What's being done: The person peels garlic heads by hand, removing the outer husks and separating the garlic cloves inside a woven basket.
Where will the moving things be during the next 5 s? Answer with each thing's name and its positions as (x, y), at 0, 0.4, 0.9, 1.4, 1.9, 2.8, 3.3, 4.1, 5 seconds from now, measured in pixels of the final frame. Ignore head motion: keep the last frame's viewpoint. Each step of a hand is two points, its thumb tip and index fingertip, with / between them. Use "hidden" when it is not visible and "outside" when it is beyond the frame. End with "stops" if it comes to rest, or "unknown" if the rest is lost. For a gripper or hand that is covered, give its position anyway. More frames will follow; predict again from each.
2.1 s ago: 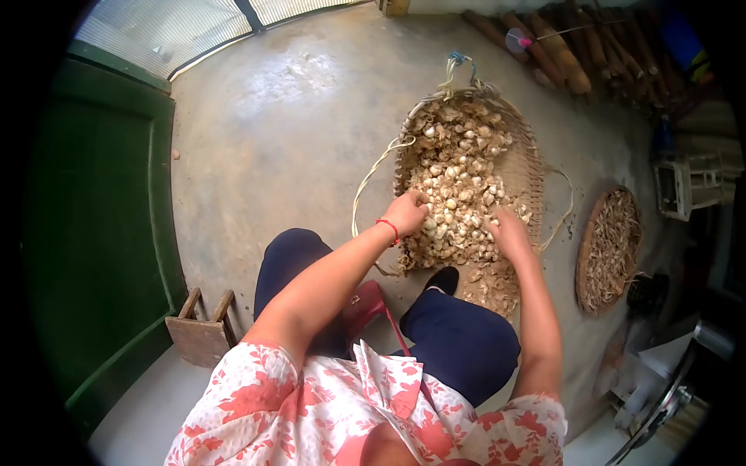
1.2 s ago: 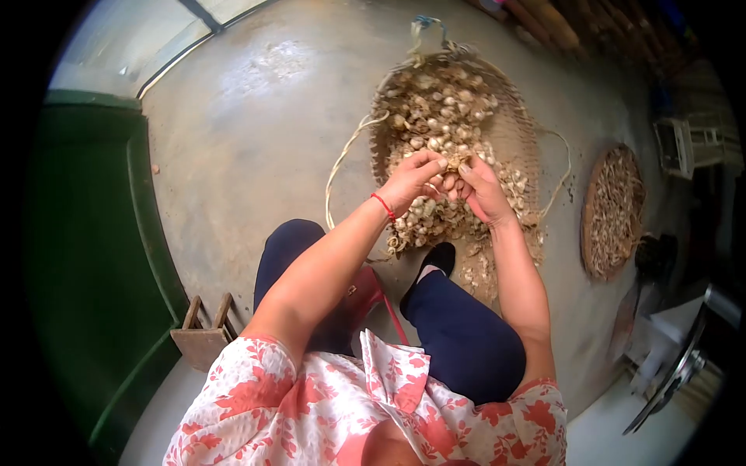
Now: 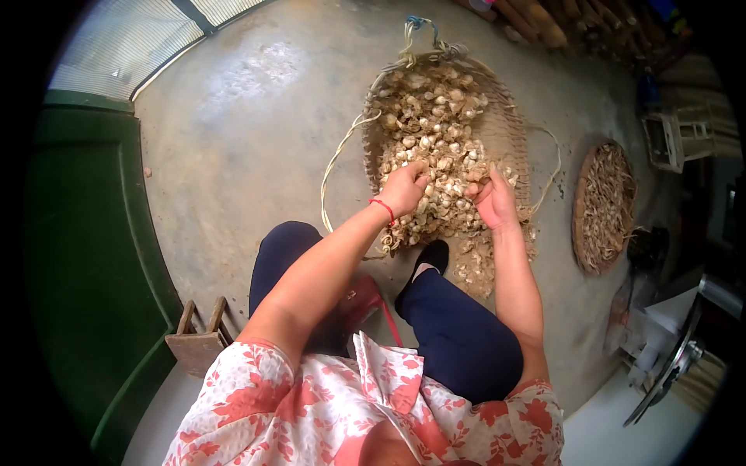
garlic head: (478, 176) (465, 164) (428, 167) (430, 181) (466, 164) (439, 174) hidden hidden hidden
garlic head: hidden hidden hidden hidden hidden hidden hidden (395, 128) (442, 177)
left hand: (423, 174)/(423, 173) (402, 173)/(409, 149) (429, 179)/(420, 173) (432, 183)/(428, 195) (419, 166)/(427, 176) (432, 177)/(427, 180) (424, 176)/(418, 184) (384, 139)/(395, 143) (441, 160)/(445, 169)
right hand: (492, 165)/(481, 166) (469, 155)/(461, 156) (426, 161)/(421, 166) (431, 169)/(425, 174) (473, 147)/(463, 148) (449, 162)/(444, 162) (471, 217)/(474, 219) (407, 131)/(403, 128) (431, 176)/(443, 173)

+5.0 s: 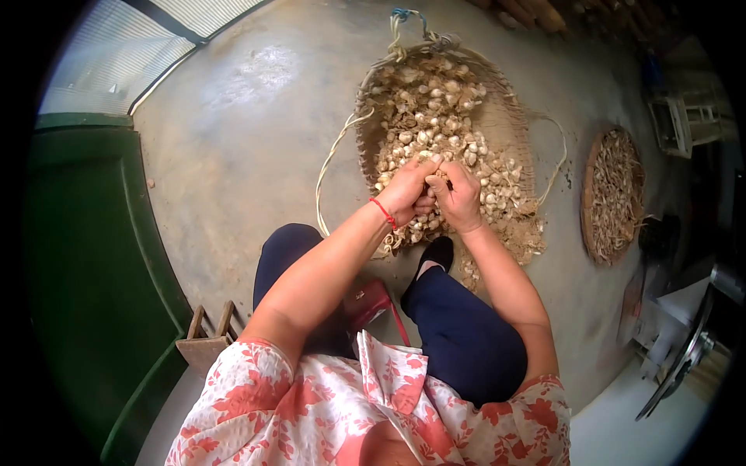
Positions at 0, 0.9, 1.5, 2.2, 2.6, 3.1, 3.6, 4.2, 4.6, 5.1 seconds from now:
garlic head: (437, 175) (410, 161) (426, 166) hidden hidden hidden hidden hidden hidden hidden
garlic head: hidden hidden hidden (432, 130) (419, 123) (431, 159) (420, 159) (411, 165) (421, 166) hidden
left hand: (435, 156)/(440, 165) (417, 171)/(423, 159) (426, 169)/(425, 177) (404, 193)/(400, 176) (395, 163)/(392, 153) (434, 157)/(436, 157) (416, 146)/(422, 160) (398, 145)/(408, 156) (418, 153)/(419, 182) (409, 171)/(399, 175)
right hand: (424, 174)/(438, 171) (468, 149)/(457, 154) (434, 154)/(432, 165) (427, 135)/(429, 123) (415, 121)/(413, 115) (442, 163)/(437, 150) (426, 153)/(421, 149) (414, 165)/(417, 157) (423, 159)/(429, 165) (497, 200)/(503, 214)

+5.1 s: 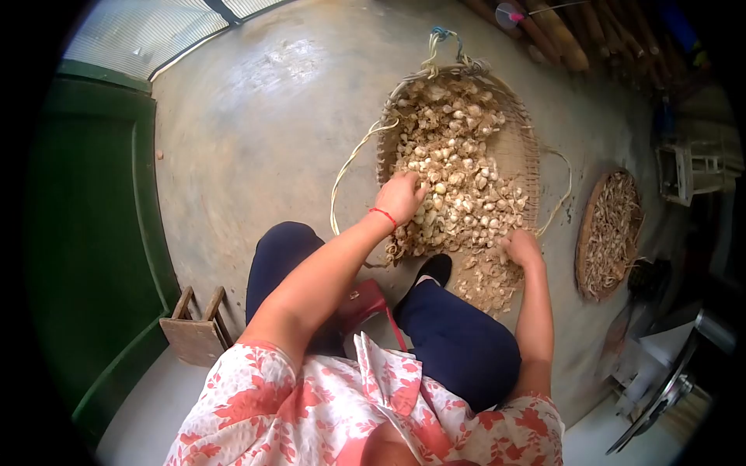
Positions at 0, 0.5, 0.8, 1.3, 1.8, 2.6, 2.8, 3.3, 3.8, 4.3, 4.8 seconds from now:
garlic head: hidden (472, 144) (441, 176) (437, 170) (439, 175) hidden hidden hidden hidden hidden hidden
garlic head: hidden hidden hidden hidden hidden hidden hidden (417, 140) (439, 147) (424, 149) (447, 170)
left hand: (425, 186)/(414, 189) (429, 180)/(419, 165) (444, 172)/(445, 177) (435, 171)/(441, 179) (423, 166)/(433, 168) (417, 200)/(411, 182) (417, 209)/(413, 191) (412, 202)/(412, 188) (413, 188)/(411, 181) (407, 145)/(418, 168) (434, 164)/(440, 187)
right hand: (501, 226)/(505, 240) (466, 147)/(469, 144) (443, 188)/(441, 168) (442, 175)/(436, 155) (456, 178)/(447, 167) (484, 217)/(485, 210) (450, 154)/(459, 136) (414, 154)/(414, 132) (442, 152)/(439, 142) (435, 152)/(424, 145) (452, 173)/(449, 163)

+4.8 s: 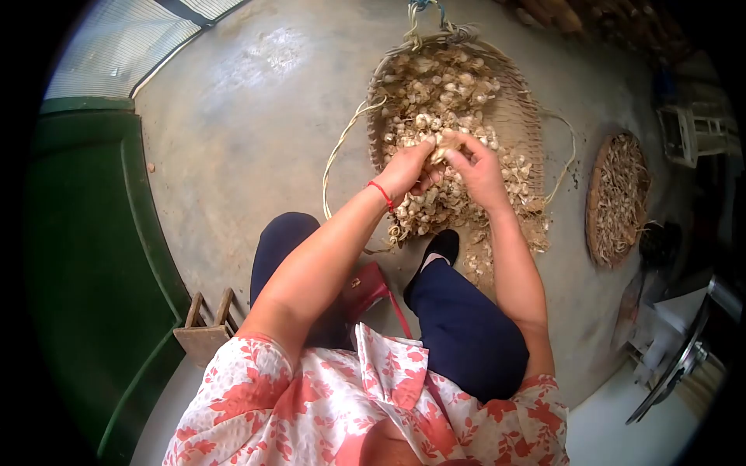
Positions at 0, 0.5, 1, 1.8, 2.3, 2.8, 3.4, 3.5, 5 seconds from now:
garlic head: (442, 144) (451, 155) (457, 159) (443, 160) hidden hidden hidden hidden hidden
garlic head: hidden hidden hidden hidden hidden (396, 114) (419, 144) (424, 144) hidden
left hand: (428, 139)/(437, 163) (445, 150)/(438, 177) (434, 167)/(422, 150) (441, 164)/(438, 171) (414, 178)/(413, 163) (411, 181)/(406, 174) (415, 133)/(407, 149) (419, 133)/(410, 146) (396, 129)/(402, 131)
right hand: (447, 147)/(444, 136) (458, 141)/(448, 154) (471, 134)/(454, 141) (447, 146)/(444, 148) (502, 207)/(504, 200) (396, 119)/(399, 112) (411, 159)/(415, 158) (418, 155)/(415, 155) (406, 95)/(402, 101)

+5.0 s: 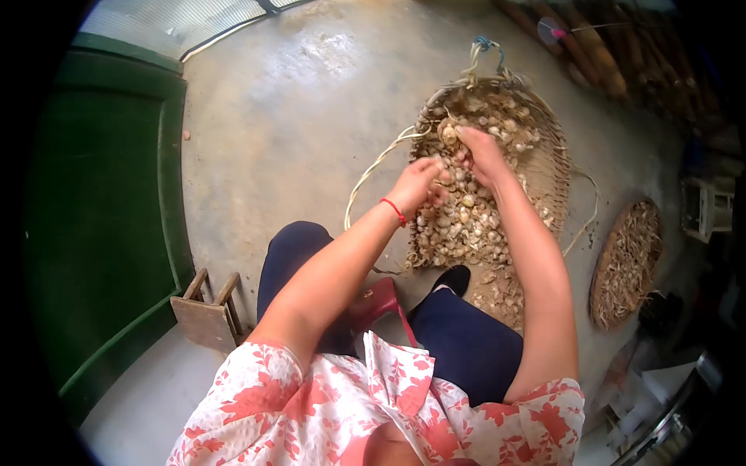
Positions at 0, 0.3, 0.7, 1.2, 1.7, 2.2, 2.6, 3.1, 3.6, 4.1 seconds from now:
garlic head: (451, 133) (473, 168) (475, 182) (470, 174) (468, 174) (470, 175) (480, 166) (475, 171) (480, 179) hidden
left hand: (438, 162)/(443, 165) (459, 163)/(467, 167) (471, 168)/(470, 182) (466, 156)/(478, 159) (461, 152)/(465, 177) (462, 156)/(467, 182) (455, 150)/(462, 164) (474, 173)/(465, 187) (451, 170)/(450, 179) (448, 208)/(446, 198)
right hand: (453, 131)/(448, 135) (478, 174)/(478, 173) (468, 188)/(477, 162) (476, 164)/(464, 159) (469, 172)/(469, 157) (480, 162)/(463, 159) (492, 157)/(491, 150) (478, 164)/(475, 161) (480, 182)/(481, 183) (500, 170)/(497, 155)

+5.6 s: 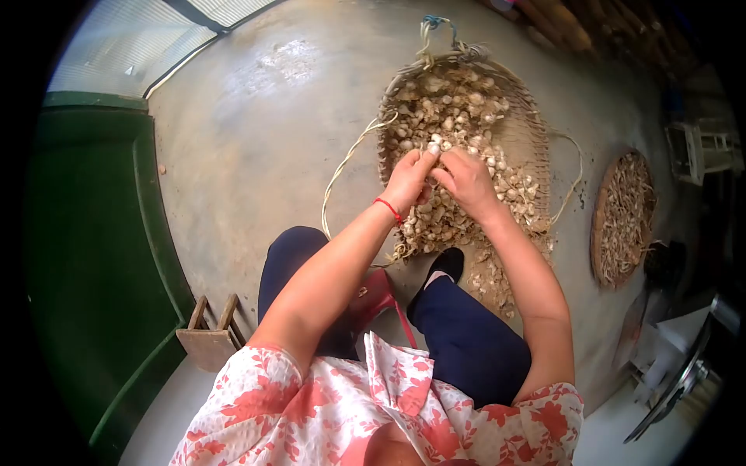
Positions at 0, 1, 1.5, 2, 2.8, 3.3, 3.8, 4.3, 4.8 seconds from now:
garlic head: hidden (468, 140) (450, 157) (427, 153) (448, 150) (431, 154) (436, 156) (454, 150) (440, 167)
left hand: (431, 147)/(433, 165) (429, 151)/(424, 147) (444, 152)/(446, 156) (416, 145)/(414, 152) (421, 157)/(420, 150) (413, 143)/(416, 143) (420, 155)/(411, 150) (443, 157)/(444, 156) (441, 154)/(426, 172)
right hand: (435, 167)/(439, 156) (459, 141)/(468, 151) (445, 175)/(458, 142) (436, 150)/(430, 134) (456, 132)/(446, 143) (428, 156)/(430, 140) (434, 166)/(432, 154) (469, 132)/(458, 129) (437, 183)/(443, 182)

